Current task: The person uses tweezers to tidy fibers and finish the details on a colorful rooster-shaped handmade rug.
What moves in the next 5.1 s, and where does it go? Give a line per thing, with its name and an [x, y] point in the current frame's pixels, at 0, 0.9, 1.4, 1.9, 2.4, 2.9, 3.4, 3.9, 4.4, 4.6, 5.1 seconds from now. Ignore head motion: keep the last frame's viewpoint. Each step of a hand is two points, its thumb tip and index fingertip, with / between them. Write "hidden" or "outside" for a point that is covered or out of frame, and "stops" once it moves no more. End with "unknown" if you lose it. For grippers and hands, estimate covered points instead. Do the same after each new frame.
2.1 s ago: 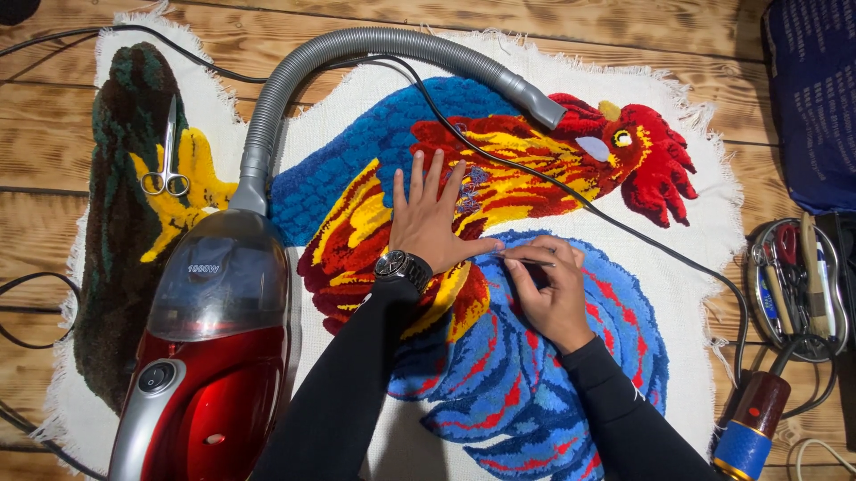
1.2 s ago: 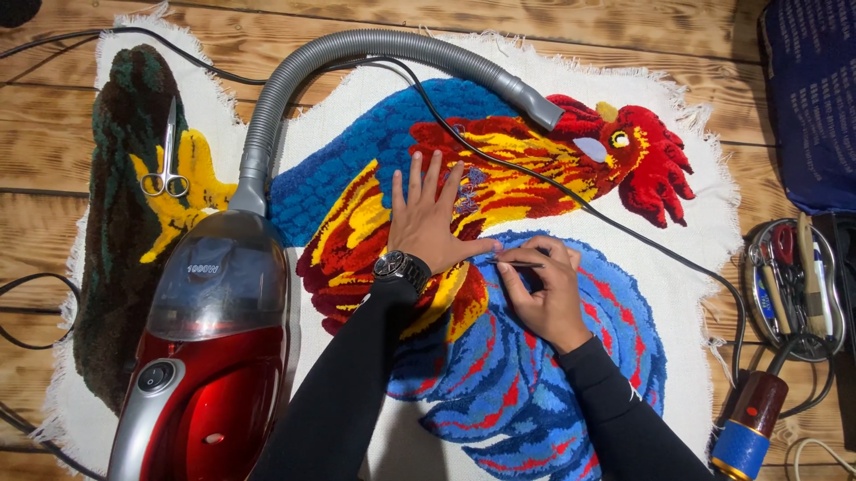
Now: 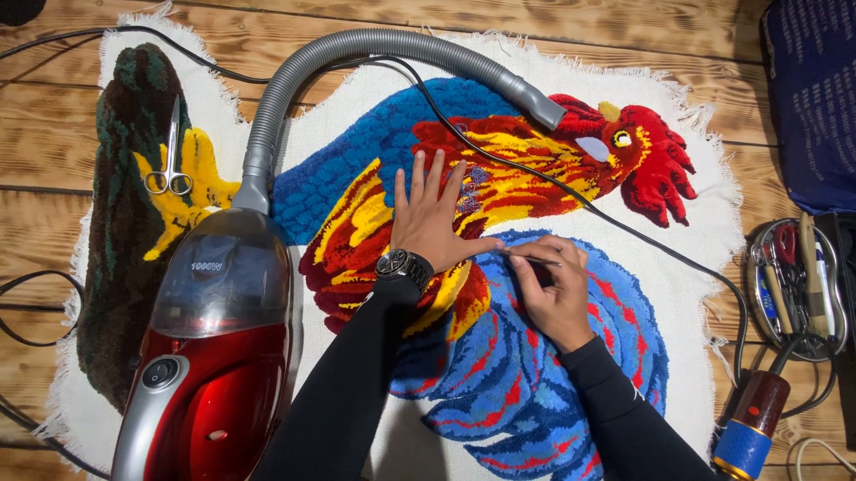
metal tweezers: [532, 258] [535, 258] [519, 261] [531, 257] [553, 250] [552, 251] [530, 255] [520, 259] [537, 255] [524, 259] [545, 252]
left hand: [498, 250]/[459, 159] [499, 250]/[461, 161] [472, 251]/[483, 229] [475, 257]/[480, 245] [496, 257]/[497, 247] [494, 263]/[477, 184] [489, 242]/[469, 171] [491, 251]/[466, 171] [492, 252]/[465, 169] [490, 251]/[465, 168] [483, 261]/[486, 244]
right hand: [513, 262]/[514, 252] [517, 261]/[520, 253] [504, 266]/[505, 258] [513, 260]/[515, 251] [532, 250]/[538, 243] [531, 251]/[535, 244] [513, 261]/[517, 250] [501, 267]/[503, 257] [519, 256]/[519, 247] [506, 266]/[508, 256] [526, 254]/[531, 246]

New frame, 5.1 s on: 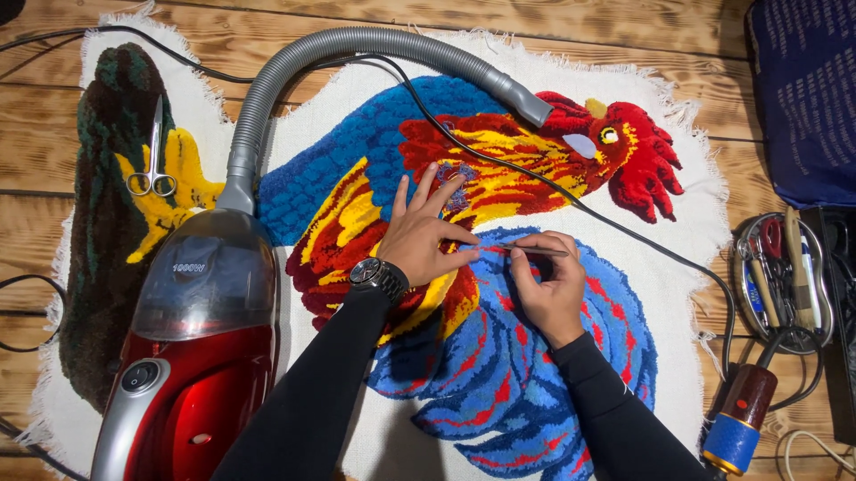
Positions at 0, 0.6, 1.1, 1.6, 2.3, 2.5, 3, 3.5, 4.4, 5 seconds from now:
metal tweezers: [535, 250] [548, 242] [573, 244] [557, 254] [537, 264] [532, 265] [530, 266] [534, 265] [534, 266] [546, 261]
left hand: [473, 260]/[476, 243] [472, 258]/[451, 179] [496, 255]/[469, 157] [508, 254]/[486, 155] [500, 264]/[487, 158] stops
right hand: [516, 253]/[521, 244] [526, 244]/[530, 235] [552, 245]/[558, 232] [535, 259]/[540, 247] [519, 269]/[524, 258] [515, 271]/[516, 261] [515, 272]/[516, 263] [518, 270]/[520, 262] [518, 272]/[521, 262] [526, 266]/[532, 257]

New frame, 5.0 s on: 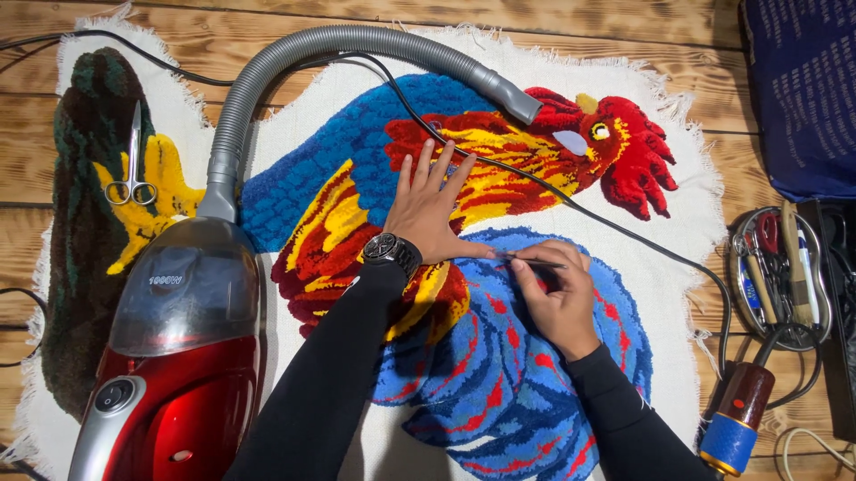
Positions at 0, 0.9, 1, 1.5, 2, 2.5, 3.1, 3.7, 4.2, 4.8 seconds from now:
right hand: [515, 266]/[521, 257] [504, 273]/[506, 264] [502, 273]/[505, 263] [521, 265]/[525, 255] [508, 270]/[511, 262] stops

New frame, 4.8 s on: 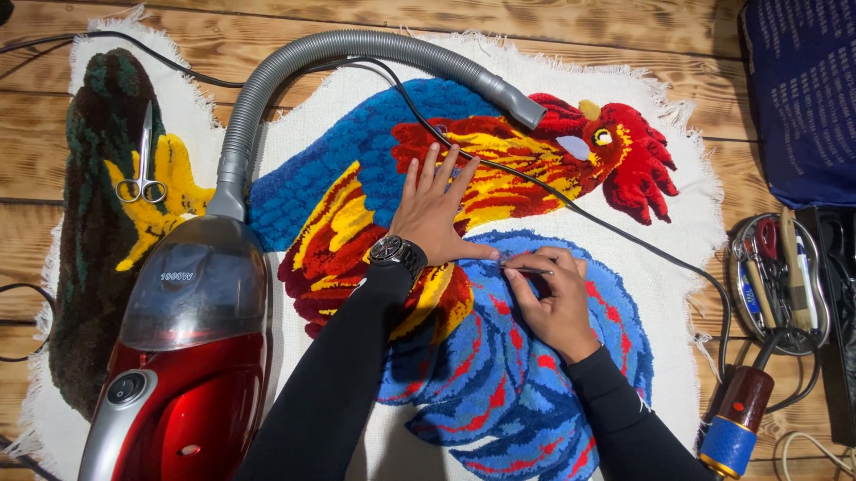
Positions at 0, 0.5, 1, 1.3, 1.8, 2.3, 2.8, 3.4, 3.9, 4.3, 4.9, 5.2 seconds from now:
metal tweezers: [523, 269] [536, 265] [563, 258] [570, 253] [567, 252] [568, 252] [566, 253] [534, 265] [520, 269] [523, 269] [536, 263] [532, 265]
left hand: [495, 261]/[474, 156] [495, 262]/[473, 156] [482, 252]/[493, 186] [504, 271]/[510, 239] [460, 198]/[447, 199] [492, 266]/[465, 184] [492, 257]/[477, 160] stops
right hand: [508, 275]/[509, 266] [517, 269]/[520, 260] [542, 257]/[548, 250] [550, 252]/[558, 244] [548, 251]/[555, 244] [550, 250]/[556, 244] [544, 250]/[552, 244] [516, 269]/[522, 257] [505, 276]/[506, 265] [506, 275]/[508, 264] [518, 266]/[521, 257] [516, 268]/[521, 258]

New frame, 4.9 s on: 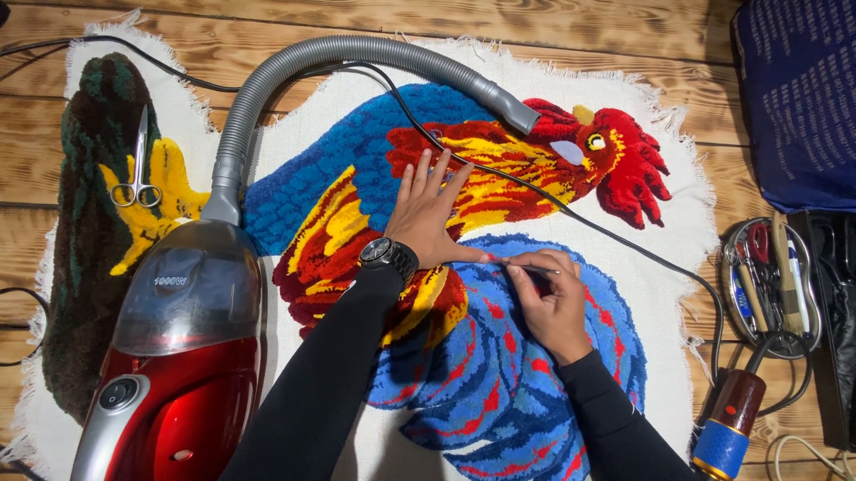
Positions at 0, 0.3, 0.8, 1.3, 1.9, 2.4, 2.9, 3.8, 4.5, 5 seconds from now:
metal tweezers: [530, 267] [526, 269] [516, 272] [529, 265] [517, 269] [519, 269] [532, 264] [544, 257] [549, 257] [552, 255]
left hand: [485, 265]/[469, 161] [485, 265]/[468, 162] [485, 265]/[467, 163] [484, 264]/[467, 164] [483, 265]/[467, 163] [483, 265]/[468, 163] [483, 265]/[468, 163] [480, 253]/[479, 251] [491, 272]/[471, 166] [484, 269]/[486, 159]
right hand: [511, 270]/[515, 261] [510, 272]/[515, 262] [500, 277]/[502, 268] [512, 270]/[516, 260] [501, 276]/[504, 268] [502, 276]/[504, 267] [513, 268]/[516, 261] [525, 258]/[533, 251] [530, 258]/[537, 251] [531, 256]/[540, 249]

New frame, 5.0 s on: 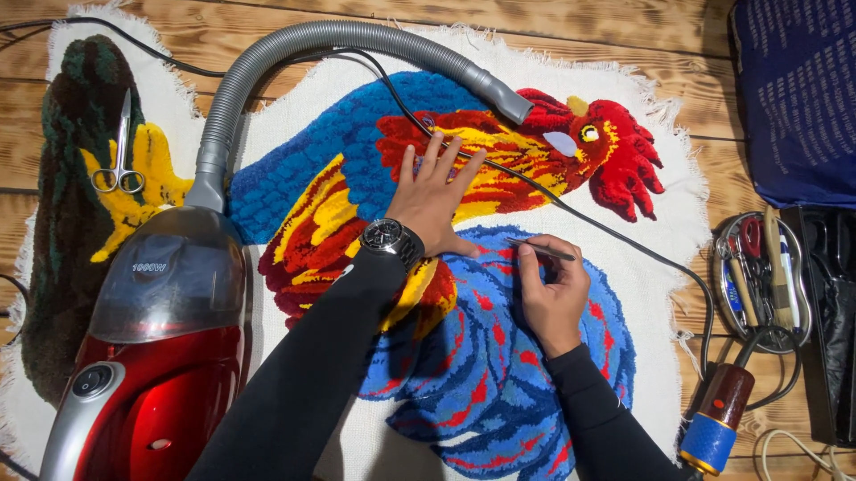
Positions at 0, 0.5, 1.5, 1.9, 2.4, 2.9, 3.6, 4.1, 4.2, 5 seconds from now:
metal tweezers: [544, 249] [540, 250] [505, 265] [525, 259] [506, 266] [514, 263] [544, 255] [540, 254] [539, 254] [499, 254]
left hand: [475, 263]/[479, 151] [476, 263]/[463, 153] [479, 259]/[461, 149] [481, 260]/[460, 151] [479, 260]/[460, 150] [479, 260]/[460, 150] [485, 259]/[487, 253] [468, 228]/[452, 170] [465, 254]/[453, 179] [469, 254]/[443, 162]
right hand: [523, 250]/[532, 243] [519, 251]/[526, 243] [490, 270]/[492, 261] [505, 260]/[508, 252] [490, 270]/[491, 262] [498, 265]/[503, 256] [524, 255]/[533, 248] [522, 254]/[530, 247] [521, 254]/[528, 247] [485, 261]/[490, 251]

